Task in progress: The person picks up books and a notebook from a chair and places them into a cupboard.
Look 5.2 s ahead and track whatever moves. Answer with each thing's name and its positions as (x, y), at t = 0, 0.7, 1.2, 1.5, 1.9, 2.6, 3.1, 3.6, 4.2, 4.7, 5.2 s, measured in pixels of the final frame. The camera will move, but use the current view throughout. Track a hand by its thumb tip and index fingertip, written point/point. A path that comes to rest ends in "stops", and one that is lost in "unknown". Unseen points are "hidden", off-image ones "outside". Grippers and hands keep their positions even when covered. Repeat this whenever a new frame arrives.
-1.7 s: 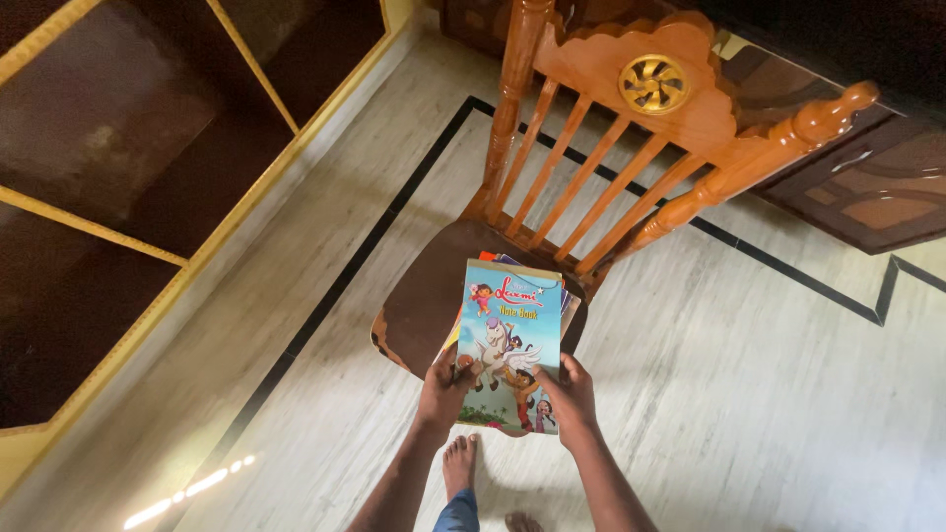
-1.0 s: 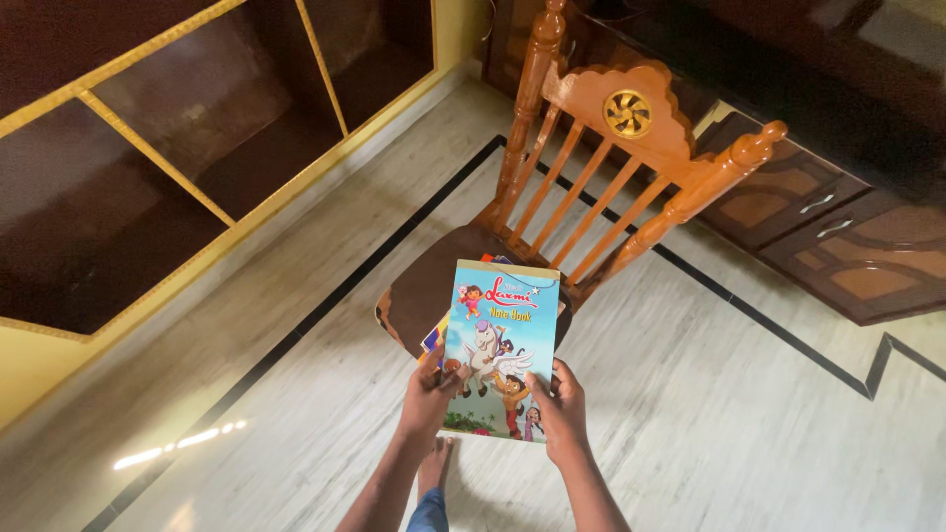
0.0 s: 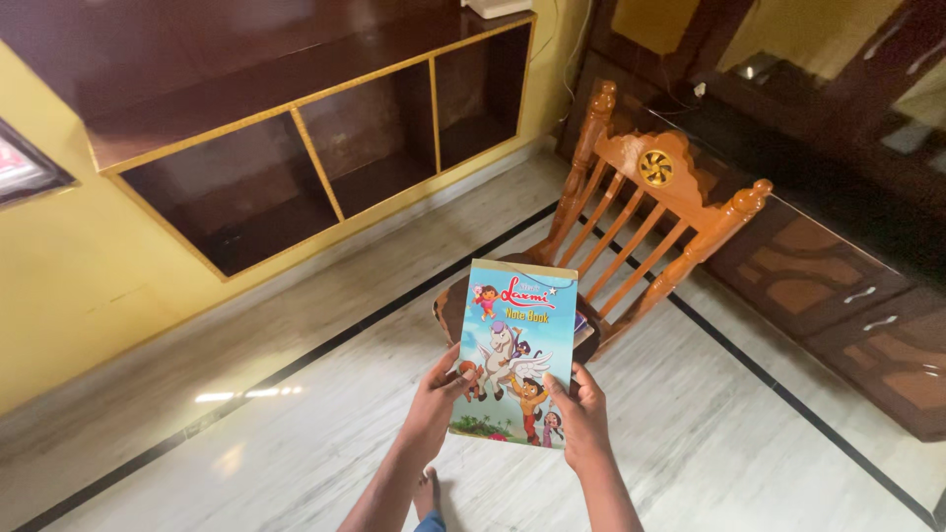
light blue cartoon Laxmi notebook: (513, 353) (463, 358) (413, 366) (378, 387) (323, 427) outside outside outside outside outside outside
left hand: (472, 375)/(470, 344) (420, 391)/(403, 349) (369, 408)/(348, 367) (332, 440)/(312, 396) (276, 490)/(251, 445) outside outside outside outside outside outside
right hand: (545, 375)/(546, 364) (499, 376)/(501, 356) (471, 383)/(463, 357) (440, 401)/(437, 362) (391, 432)/(387, 378) (297, 514)/(284, 452) outside/(184, 528) outside outside outside outside

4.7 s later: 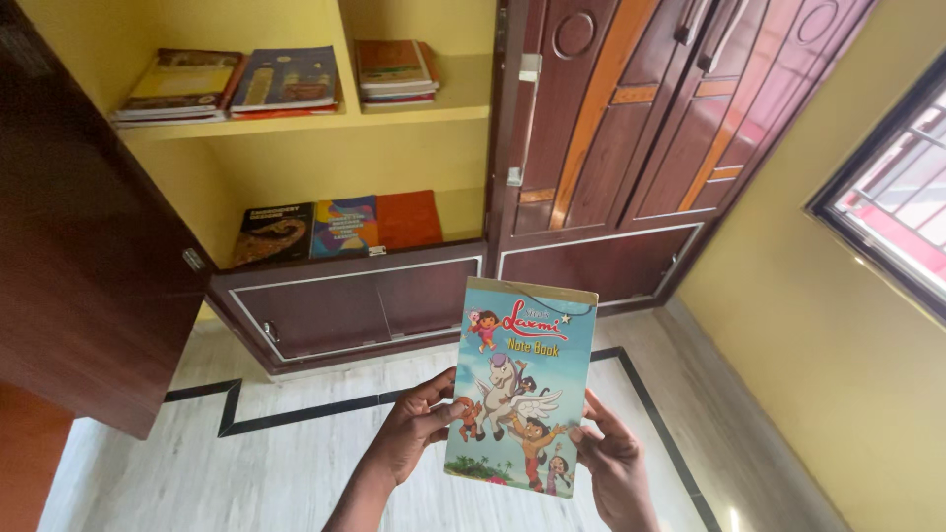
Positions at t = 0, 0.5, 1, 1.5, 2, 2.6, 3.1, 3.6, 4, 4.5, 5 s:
light blue cartoon Laxmi notebook: (520, 384) (440, 361) (389, 320) (373, 283) (384, 204) (409, 134) (406, 95) (401, 82) (402, 78) stops
left hand: (464, 403)/(469, 369) (382, 387)/(384, 352) (333, 332)/(336, 309) (317, 296)/(321, 279) (338, 218)/(344, 201) (367, 143)/(375, 133) (375, 110)/(385, 107) (384, 106)/(381, 99) (388, 100)/(384, 103) (393, 101)/(380, 99) (397, 107)/(387, 96)
right hand: (574, 435)/(583, 392) (495, 395)/(503, 368) (443, 344)/(448, 327) (424, 309)/(426, 294) (421, 258)/(435, 226) (431, 185)/(451, 156) (438, 127)/(454, 112) (436, 113)/(448, 101) (432, 107)/(448, 94) (428, 104)/(445, 91) (425, 103)/(443, 91)

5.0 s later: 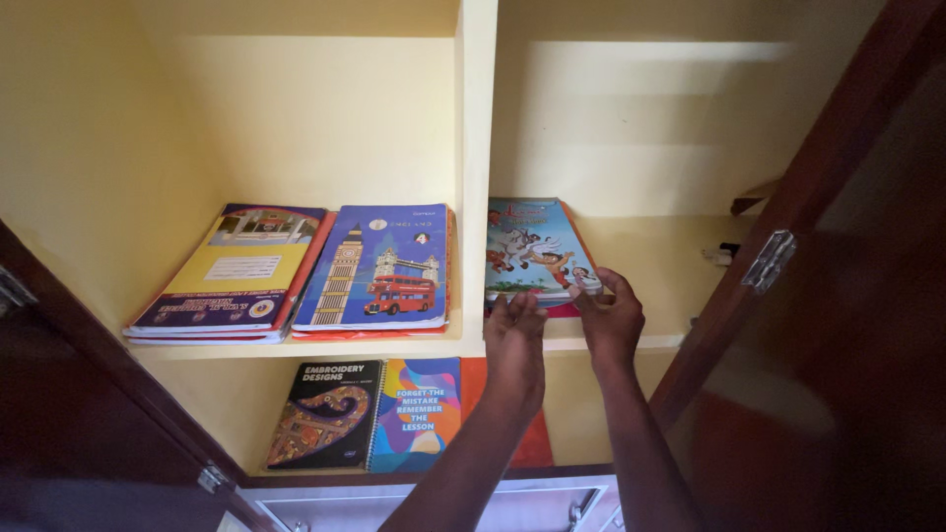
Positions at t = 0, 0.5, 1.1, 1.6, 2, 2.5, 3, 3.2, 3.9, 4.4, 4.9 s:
left hand: (540, 314)/(518, 286) (533, 327)/(527, 303) (533, 368)/(541, 358) (526, 431)/(540, 425) (545, 499)/(558, 482) outside outside outside outside unknown
right hand: (572, 292)/(599, 273) (578, 290)/(604, 275) (617, 357)/(620, 339) (639, 473)/(644, 442) outside outside outside unknown

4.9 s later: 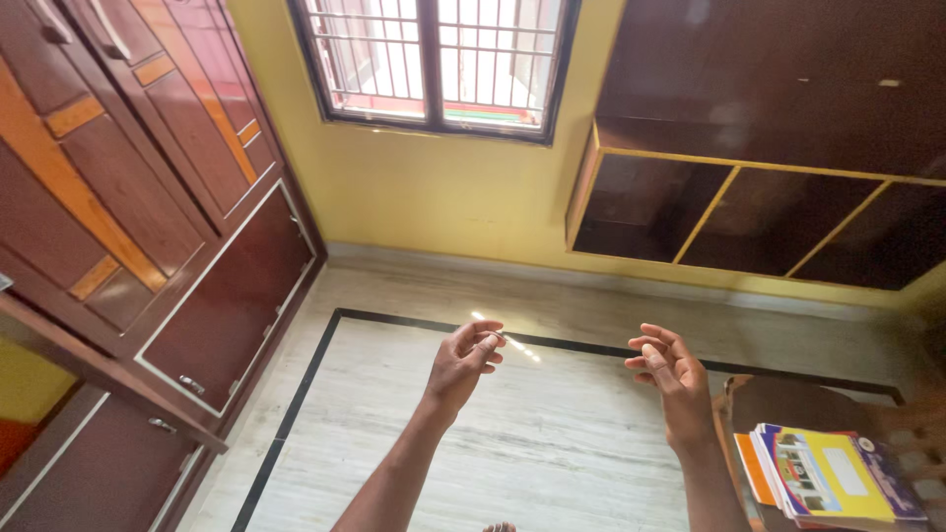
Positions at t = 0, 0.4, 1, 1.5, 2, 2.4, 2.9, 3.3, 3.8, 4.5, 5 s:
yellow and purple college notebook: (835, 473) (835, 473) (835, 473) (835, 473) (835, 473) (835, 473) (835, 473) (835, 473) (835, 473) (772, 475) (774, 488)
left hand: (494, 337)/(501, 326) (534, 310)/(539, 300) (591, 285)/(601, 281) (662, 296)/(672, 298) (734, 346)/(745, 351) (780, 386)/(789, 393) (802, 400)/(810, 402) (791, 412)/(794, 402) (764, 435)/(767, 428) (714, 468)/(716, 448) (720, 474)/(719, 460)
right hand: (649, 349)/(643, 328) (692, 345)/(697, 322) (742, 349)/(756, 334) (811, 397)/(824, 383) (912, 455)/(926, 442) outside outside (893, 480)/(904, 482) (838, 495)/(845, 497) (781, 524)/outside (770, 531)/outside

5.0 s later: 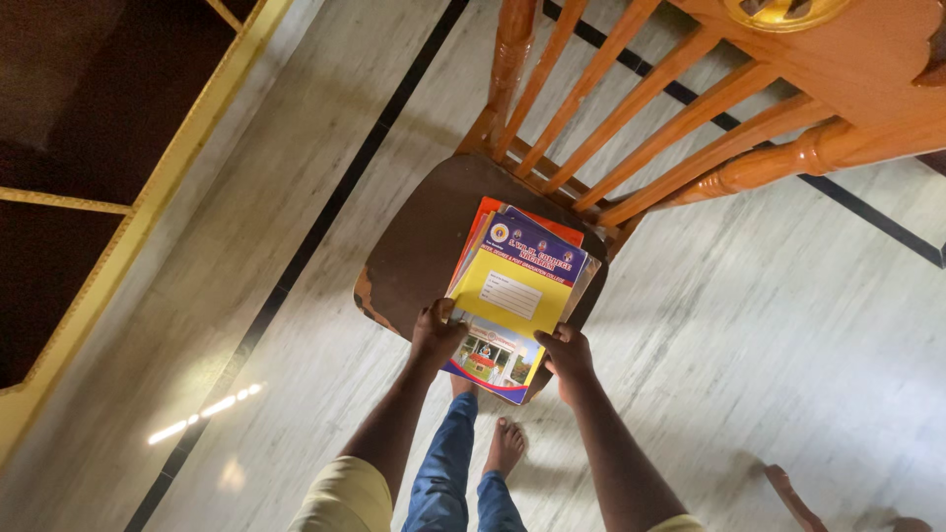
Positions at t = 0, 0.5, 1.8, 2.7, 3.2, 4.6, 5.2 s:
yellow and purple college notebook: (508, 306) (514, 332) (569, 510) outside outside outside outside
left hand: (465, 323)/(452, 300) (467, 346)/(464, 321) (455, 490)/(449, 419) outside outside outside outside
right hand: (536, 332)/(537, 326) (553, 358)/(559, 348) (664, 462)/(645, 396) outside/(620, 453) outside/(555, 490) outside outside

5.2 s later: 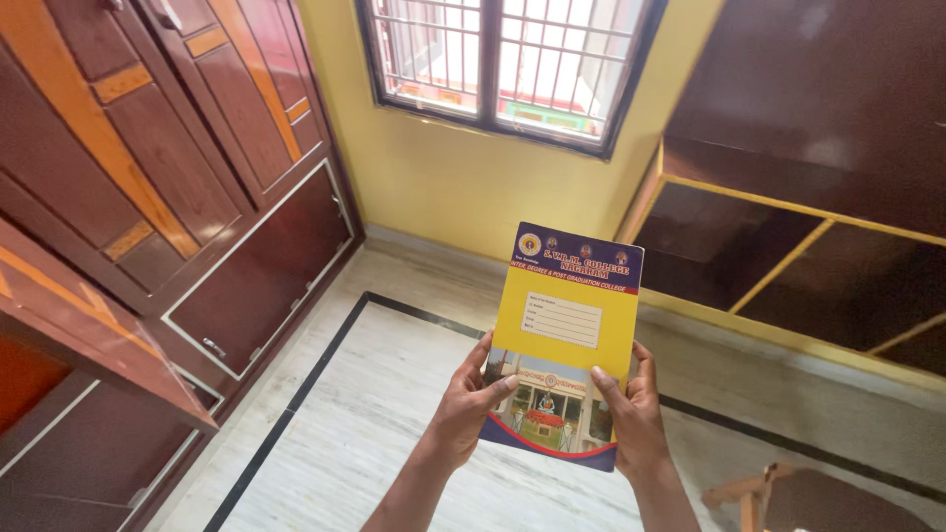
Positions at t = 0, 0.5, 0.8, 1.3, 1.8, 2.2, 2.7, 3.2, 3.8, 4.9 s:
yellow and purple college notebook: (560, 343) (512, 322) (489, 316) (435, 325) (340, 370) (241, 450) outside outside outside outside
left hand: (517, 379)/(502, 330) (478, 370)/(453, 323) (460, 369)/(432, 322) (411, 387)/(378, 339) (302, 455)/(269, 395) outside/(155, 496) outside outside outside outside
right hand: (597, 371)/(620, 341) (551, 342)/(564, 308) (530, 332)/(539, 296) (479, 333)/(484, 297) (395, 375)/(401, 333) (306, 447)/(315, 396) (206, 524)/(196, 470) (76, 528)/(84, 487) outside outside

